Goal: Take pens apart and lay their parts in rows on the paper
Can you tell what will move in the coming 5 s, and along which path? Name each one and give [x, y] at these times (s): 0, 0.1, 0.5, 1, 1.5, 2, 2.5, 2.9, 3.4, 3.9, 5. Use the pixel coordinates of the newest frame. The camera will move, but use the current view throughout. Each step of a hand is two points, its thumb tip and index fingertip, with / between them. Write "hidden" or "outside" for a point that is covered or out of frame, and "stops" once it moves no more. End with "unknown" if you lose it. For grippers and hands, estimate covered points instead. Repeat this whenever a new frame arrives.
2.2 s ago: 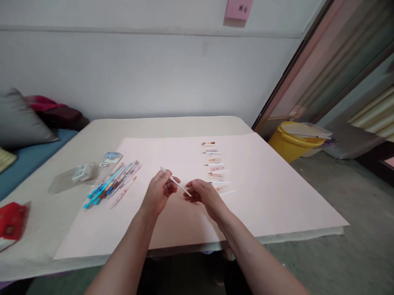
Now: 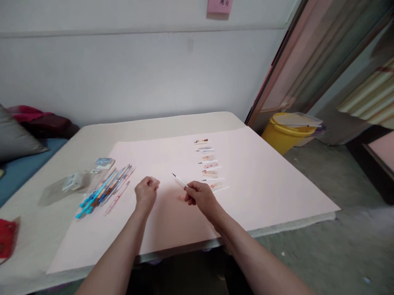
right hand: [186, 189]/[186, 195] [185, 189]/[186, 195] [185, 189]/[186, 195] [185, 190]/[186, 195] [185, 190]/[186, 195] [185, 190]/[185, 195] [186, 190]/[186, 196] [185, 190]/[186, 195] [185, 190]/[186, 196] [185, 190]/[186, 195] [189, 187]/[185, 185]

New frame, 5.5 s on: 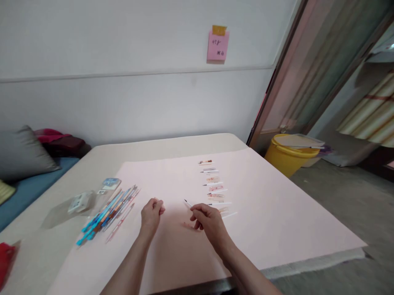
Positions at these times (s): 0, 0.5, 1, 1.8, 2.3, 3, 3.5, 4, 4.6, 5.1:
white pen refill: [190, 207] [192, 211] hidden hidden hidden hidden [189, 232] [196, 211] [196, 202] [190, 221]
clear pen barrel: [159, 202] [160, 203] [178, 212] [177, 211] [180, 210] [180, 211] [179, 205] [172, 202] [186, 215] [181, 233]
left hand: [163, 200]/[161, 208] [166, 200]/[162, 206] [184, 208]/[186, 217] [183, 209]/[185, 218] [185, 209]/[186, 218] [186, 209]/[190, 216] [181, 203]/[184, 205] [170, 200]/[170, 197] [187, 211]/[185, 214] [185, 230]/[182, 230]
right hand: [194, 212]/[191, 212] [195, 207]/[191, 210] [182, 220]/[186, 238] [180, 221]/[183, 238] [181, 220]/[184, 240] [183, 221]/[184, 241] [190, 215]/[189, 226] [206, 204]/[202, 207] [202, 210]/[203, 211] [197, 222]/[196, 222]

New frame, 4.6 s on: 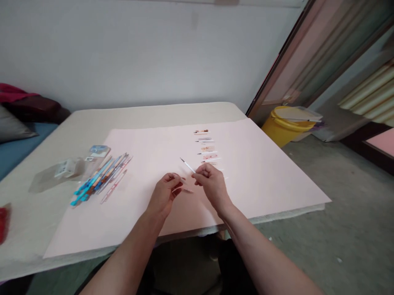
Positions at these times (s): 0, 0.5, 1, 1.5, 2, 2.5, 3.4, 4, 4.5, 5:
white pen refill: [190, 167] [184, 184] [180, 186] [178, 192] [182, 196] [216, 196] [219, 196] stops
clear pen barrel: [179, 179] [174, 194] hidden hidden hidden hidden hidden hidden hidden hidden
pink patterned pen tube: [187, 190] [187, 190] [180, 191] hidden hidden hidden [221, 193] [225, 191] stops
pink pen with clear barrel: [114, 186] [114, 186] [114, 186] [114, 186] [114, 186] [114, 186] [114, 186] [114, 186] [120, 176] [150, 183]
left hand: [180, 176]/[178, 178] [178, 192]/[176, 192] [180, 195]/[179, 190] [165, 187]/[161, 183] [171, 188]/[168, 184] [171, 188]/[168, 184] [186, 195]/[185, 196] [152, 181]/[151, 183] [120, 185]/[117, 188] [153, 188]/[150, 181]
right hand: [195, 175]/[197, 175] [190, 186]/[188, 185] [179, 188]/[184, 188] [181, 191]/[181, 189] [185, 195]/[186, 195] [221, 188]/[217, 188] [229, 194]/[220, 191] [203, 201]/[197, 198] [192, 200]/[190, 200] [190, 195]/[185, 198]

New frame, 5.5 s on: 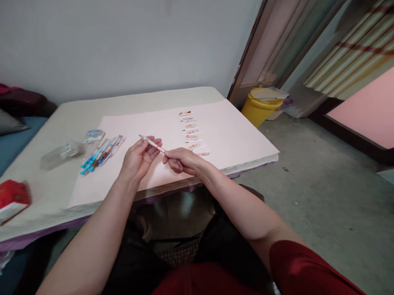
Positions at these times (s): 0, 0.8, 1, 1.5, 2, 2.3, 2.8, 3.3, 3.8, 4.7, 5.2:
pink pen with clear barrel: [155, 146] [152, 144] [152, 148] [152, 140] [150, 141] [152, 142] [150, 143] [153, 141] [152, 141] [150, 141] [121, 137]
left hand: [150, 141]/[153, 139] [149, 142]/[149, 141] [149, 143]/[147, 144] [148, 140]/[147, 138] [147, 139]/[145, 138] [150, 140]/[148, 139] [150, 140]/[149, 136] [149, 137]/[151, 137] [148, 138]/[148, 137] [144, 135]/[147, 137] [120, 133]/[122, 134]
right hand: [166, 150]/[165, 162] [155, 150]/[160, 159] [153, 154]/[159, 158] [159, 145]/[162, 150] [160, 145]/[161, 149] [162, 146]/[161, 150] [161, 147]/[161, 151] [163, 143]/[163, 149] [163, 144]/[163, 149] [162, 143]/[163, 149] [164, 146]/[164, 151]

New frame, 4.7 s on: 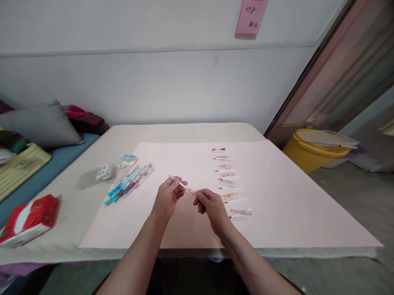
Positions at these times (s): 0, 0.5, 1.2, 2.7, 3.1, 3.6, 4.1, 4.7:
pink pen with clear barrel: [183, 186] [153, 174] [179, 180] [176, 180] [174, 179] [172, 178] [168, 176] [173, 180]
pink patterned pen tube: [194, 193] [192, 194] [190, 204] stops
white pen refill: hidden [168, 179] [189, 188] [189, 188] [189, 189] [189, 189] [188, 188] [192, 188]
left hand: [179, 178]/[180, 179] [155, 170]/[155, 171] [179, 178]/[182, 179] [177, 177]/[180, 178] [174, 175]/[177, 177] [173, 174]/[175, 176] [170, 173]/[172, 174] [179, 181]/[177, 177]
right hand: [197, 192]/[196, 200] [197, 195]/[196, 200] [195, 192]/[189, 192] [198, 193]/[192, 196] stops

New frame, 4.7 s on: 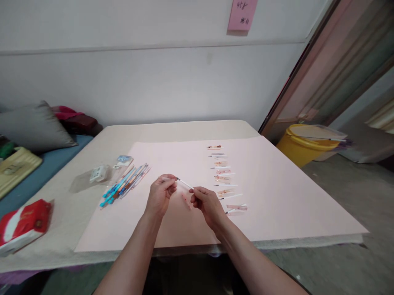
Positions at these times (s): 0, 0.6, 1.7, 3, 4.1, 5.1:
pink pen with clear barrel: [169, 179] [173, 183] [182, 182] [177, 195] hidden hidden
pink patterned pen tube: [186, 202] [186, 202] [186, 202] hidden [187, 203] [195, 151]
white pen refill: [187, 186] [187, 192] [196, 187] [182, 193] [197, 184] [204, 175]
left hand: [175, 180]/[172, 176] [181, 181]/[181, 183] [186, 184]/[185, 183] [180, 196]/[178, 198] [185, 201]/[184, 203] [192, 155]/[191, 153]
right hand: [194, 189]/[190, 192] [190, 196]/[187, 202] [199, 192]/[200, 197] [184, 195]/[185, 197] [202, 189]/[199, 190] [209, 180]/[206, 183]

